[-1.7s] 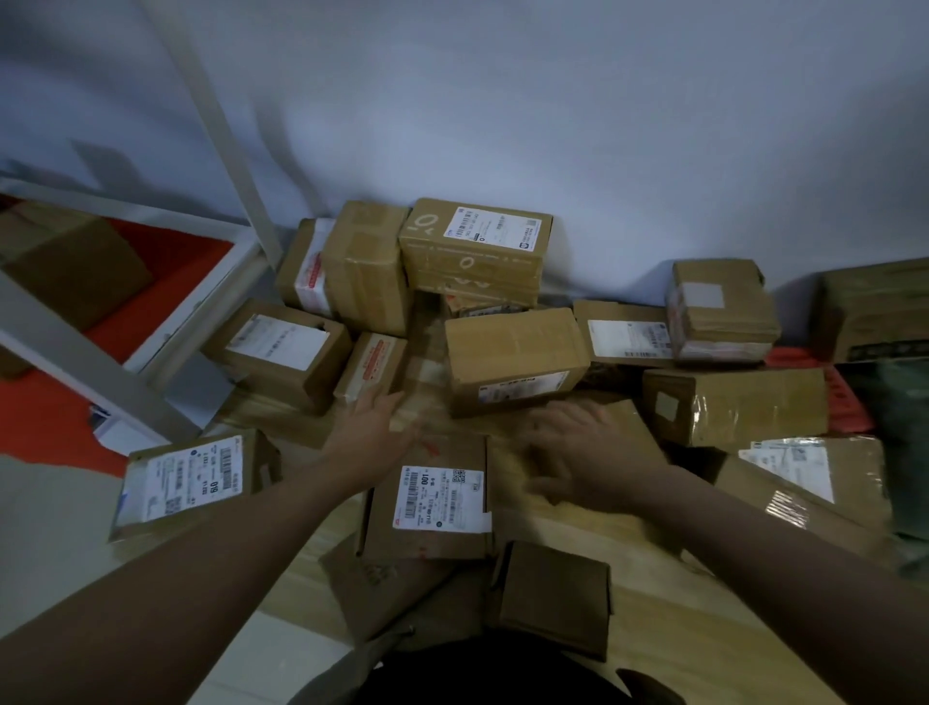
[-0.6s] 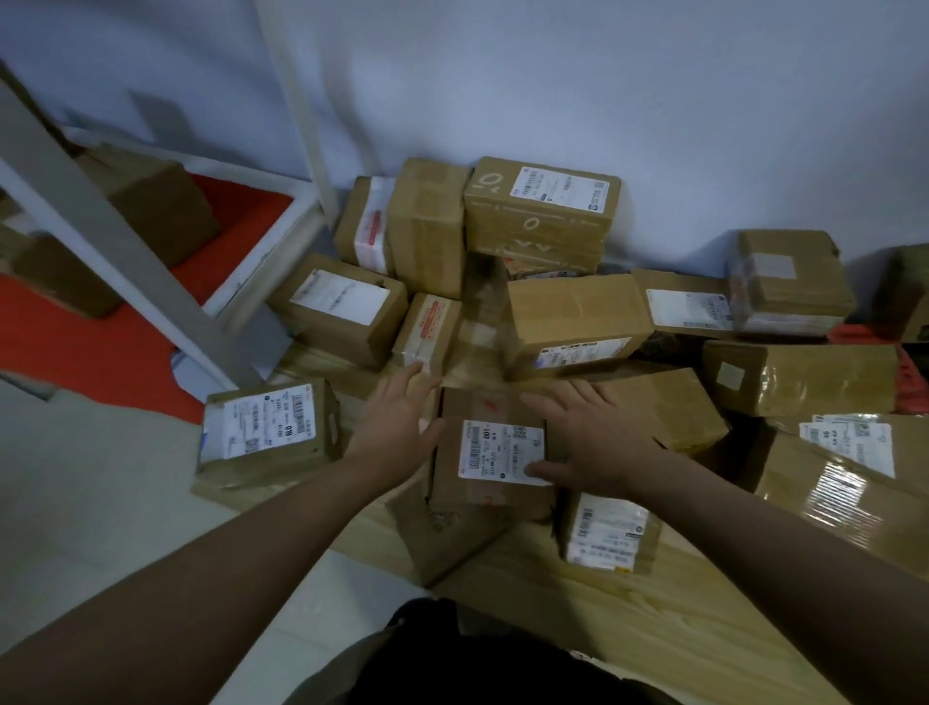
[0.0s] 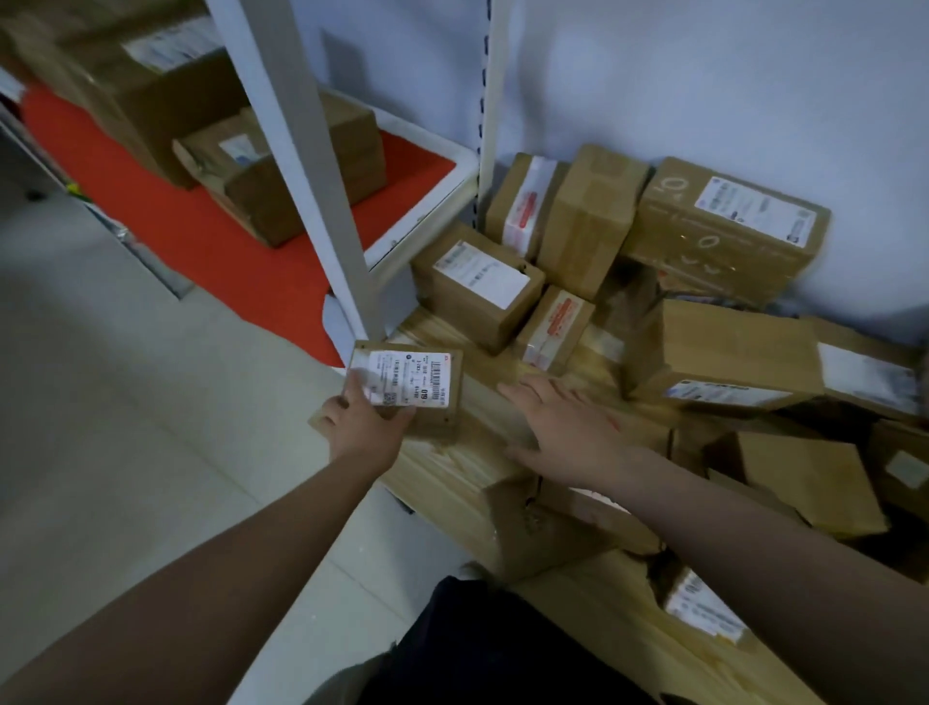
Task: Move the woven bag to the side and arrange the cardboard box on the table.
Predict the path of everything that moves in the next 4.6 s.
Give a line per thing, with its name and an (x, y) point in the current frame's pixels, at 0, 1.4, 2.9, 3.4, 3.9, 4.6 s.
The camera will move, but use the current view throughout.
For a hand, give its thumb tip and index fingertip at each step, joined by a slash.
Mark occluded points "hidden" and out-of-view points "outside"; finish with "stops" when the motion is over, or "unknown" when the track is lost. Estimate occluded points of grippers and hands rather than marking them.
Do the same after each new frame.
small cardboard box with label marked 019: (404, 387) (436, 323) stops
flat brown box with red mark and label: (610, 487) (603, 476) (385, 416) stops
flat brown box with blue-cornered label: (537, 531) (537, 531) (544, 506) (537, 453) (537, 524) (527, 522)
small cardboard box with large label marked 8: (711, 589) (711, 589) (711, 589) (711, 589) (711, 589) (678, 513)
left hand: (412, 406)/(356, 371) (575, 469)/(532, 473) (539, 567)/(532, 475) (436, 390)/(450, 447) (553, 483)/(536, 457) (706, 480)/(647, 465)
right hand: (503, 447)/(500, 379) (591, 459)/(600, 417) (550, 485)/(559, 444) (568, 447)/(557, 432) (601, 476)/(598, 449) (721, 524)/(717, 507)

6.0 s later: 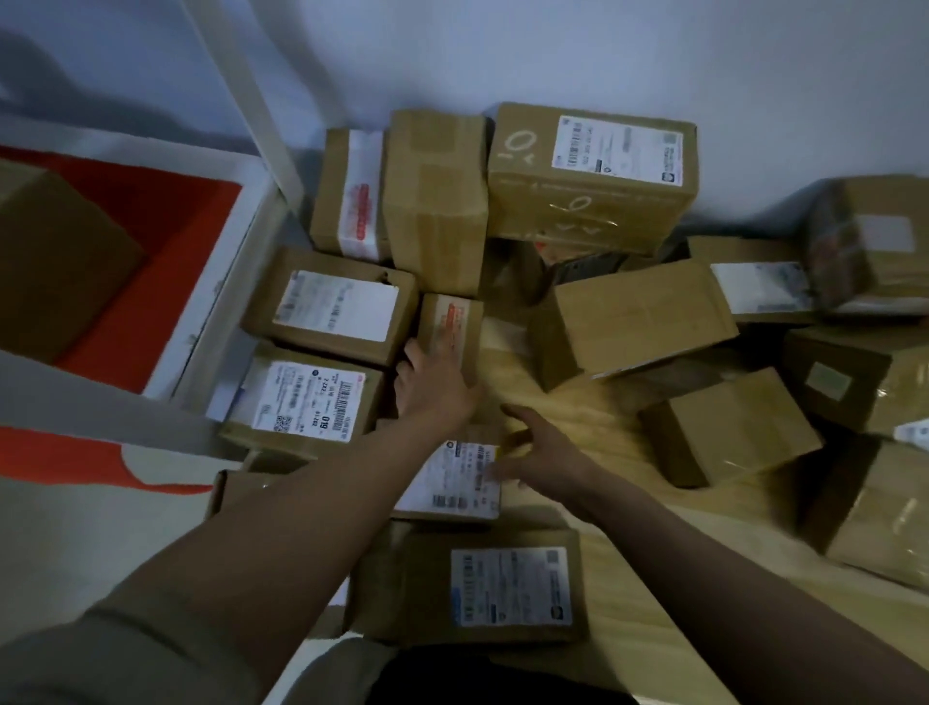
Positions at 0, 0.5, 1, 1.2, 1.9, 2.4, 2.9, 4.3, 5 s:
small cardboard box with large label marked 8: (443, 472) (443, 472) (443, 472) (447, 480) (463, 458) (455, 454) stops
tiny box with red tape and blue handwriting: (449, 337) (482, 350) (479, 355) (480, 361) (461, 373) stops
large cardboard box with long blue-topped label: (634, 321) (634, 321) (634, 321) (634, 321) (645, 320) (626, 303) (685, 360) (601, 464) (602, 470)
tall taped cardboard box: (437, 199) (437, 199) (437, 199) (437, 199) (437, 199) (437, 199) (437, 199) (437, 199) (437, 179)
left hand: (485, 380)/(439, 321) (441, 327)/(471, 350) (470, 465)/(438, 412) (429, 532)/(456, 419) (461, 497)/(481, 400) (534, 413)/(455, 327) (677, 432)/(628, 394) (503, 291)/(409, 216) (490, 210)/(398, 141)
right hand: (491, 475)/(499, 415) (508, 356)/(502, 376) (507, 361)/(513, 359) (507, 369)/(520, 360) (561, 393)/(577, 271) (615, 369)/(652, 208) (799, 305)/(737, 300) (566, 374)/(585, 364) (535, 220)/(590, 117)

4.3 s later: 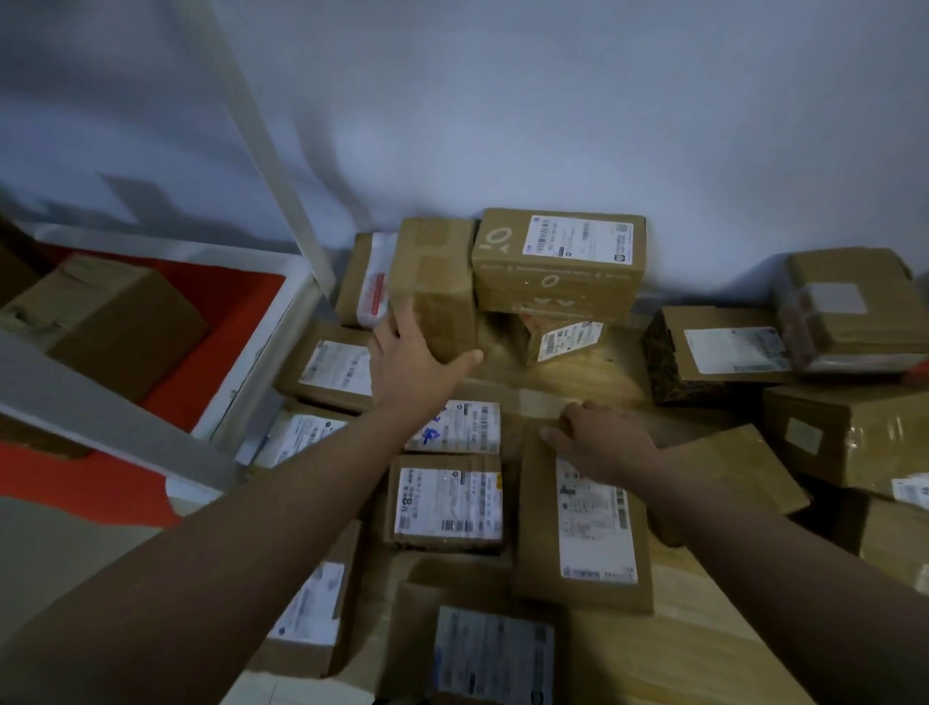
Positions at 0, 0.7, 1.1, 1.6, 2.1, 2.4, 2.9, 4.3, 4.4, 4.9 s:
tall taped cardboard box: (433, 283) (435, 268) (423, 258) (386, 300) (401, 306) (420, 310) (416, 315) (473, 320) (463, 317) (437, 302)
cardboard box with white printed logo: (559, 263) (558, 256) (561, 259) (585, 342) (620, 349) (628, 369) (600, 369) stops
left hand: (479, 351)/(405, 295) (474, 289)/(402, 241) (446, 270)/(367, 228) (332, 284)/(278, 298) (321, 312)/(292, 327) (330, 319)/(317, 340) (331, 324)/(323, 348) (450, 329)/(437, 351) (463, 359)/(434, 354) (426, 327)/(404, 309)
right hand: (544, 426)/(566, 420) (514, 296)/(555, 216) (531, 302)/(554, 213) (579, 348)/(594, 281) (601, 375)/(592, 282) (615, 393)/(598, 295) (587, 402)/(584, 306) (513, 352)/(493, 321) (510, 364)/(491, 317) (465, 325)/(479, 300)

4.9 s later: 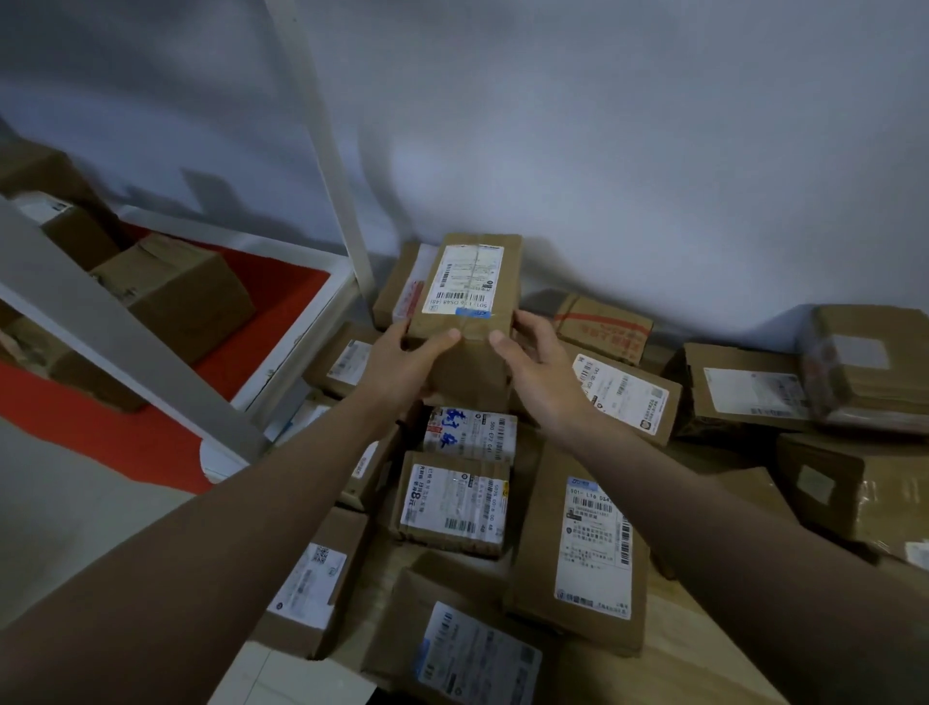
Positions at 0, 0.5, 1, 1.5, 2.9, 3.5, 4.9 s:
large cardboard box with long blue-topped label: (584, 545) (584, 545) (584, 545) (584, 545) (584, 545) (584, 545) (563, 516)
tall taped cardboard box: (467, 310) (484, 322) (488, 324) (505, 327) (503, 340) stops
cardboard box with white and red tape: (406, 285) (406, 285) (409, 276) (414, 276) (452, 254) (420, 281) (426, 287)
small tan cardboard box with long white label: (748, 497) (748, 497) hidden hidden hidden hidden (755, 534)
left hand: (455, 330)/(436, 312) (463, 345)/(457, 333) (428, 321)/(391, 280) (439, 316)/(400, 281) (341, 306)/(360, 318) (398, 308)/(399, 294) (628, 608)/(616, 498)
right hand: (491, 332)/(507, 312) (490, 353)/(511, 322) (432, 335)/(436, 298) (442, 337)/(460, 308) (455, 243)/(491, 252) (426, 284)/(448, 287) (701, 544)/(691, 529)

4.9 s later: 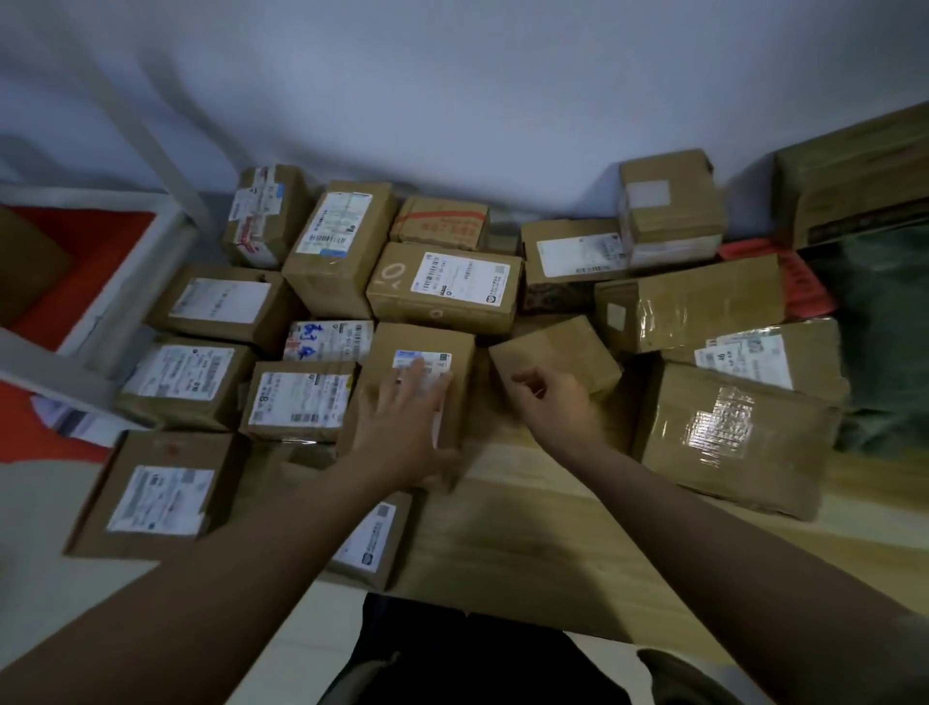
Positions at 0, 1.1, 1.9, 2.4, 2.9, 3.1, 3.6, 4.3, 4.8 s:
small tan cardboard box with long white label: (556, 363) (568, 342) (496, 495) (480, 539) stops
wide flat taped box with yellow-cornered label: (737, 436) (737, 436) (737, 436) (737, 436) (737, 436) (739, 440) (724, 469) (664, 562) (668, 563)
left hand: (462, 450)/(446, 363) (545, 326)/(558, 357) (454, 408)/(461, 411) (465, 458)/(473, 456) (642, 434)/(607, 427) (710, 411)/(653, 398) (681, 437)/(644, 450) (613, 469)/(593, 439) (691, 365)/(629, 381)
right hand: (516, 383)/(513, 375) (619, 304)/(567, 294) (501, 481)/(513, 480) (531, 522)/(555, 503) (796, 484)/(847, 492) (826, 462)/(853, 455) (865, 421)/(829, 444) (751, 529)/(753, 508) (803, 393)/(793, 407)

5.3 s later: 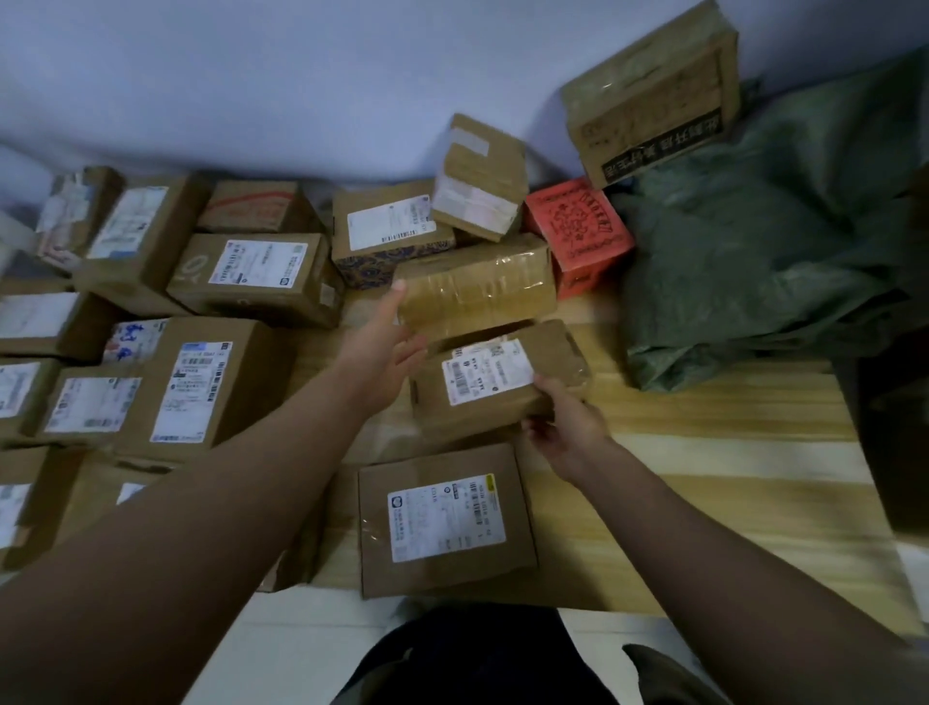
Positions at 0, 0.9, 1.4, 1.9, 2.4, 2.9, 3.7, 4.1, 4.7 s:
cardboard box with overlapping labels: (498, 376) (441, 397) stops
long cardboard box with glossy tape: (476, 288) (478, 297) (423, 311) (398, 312) (372, 312) (423, 303) (409, 306) stops
small cardboard box with red stripe: (257, 208) (257, 208) (257, 208) (257, 208) (257, 208) (257, 208) (257, 208) (238, 192) (202, 172)
left hand: (412, 287)/(407, 317) (394, 299)/(397, 307) (312, 239)/(330, 286) (311, 352)/(286, 296) (243, 343)/(239, 331) (310, 348)/(296, 307) (231, 260)/(194, 214) (231, 268)/(204, 247) (150, 173)/(181, 191)
right hand: (527, 379)/(534, 395) (526, 298)/(571, 292) (493, 271)/(494, 301) (469, 276)/(479, 298) (403, 278)/(449, 246) (455, 289)/(480, 265) (263, 224)/(267, 166) (241, 214)/(248, 163) (214, 138)/(238, 164)

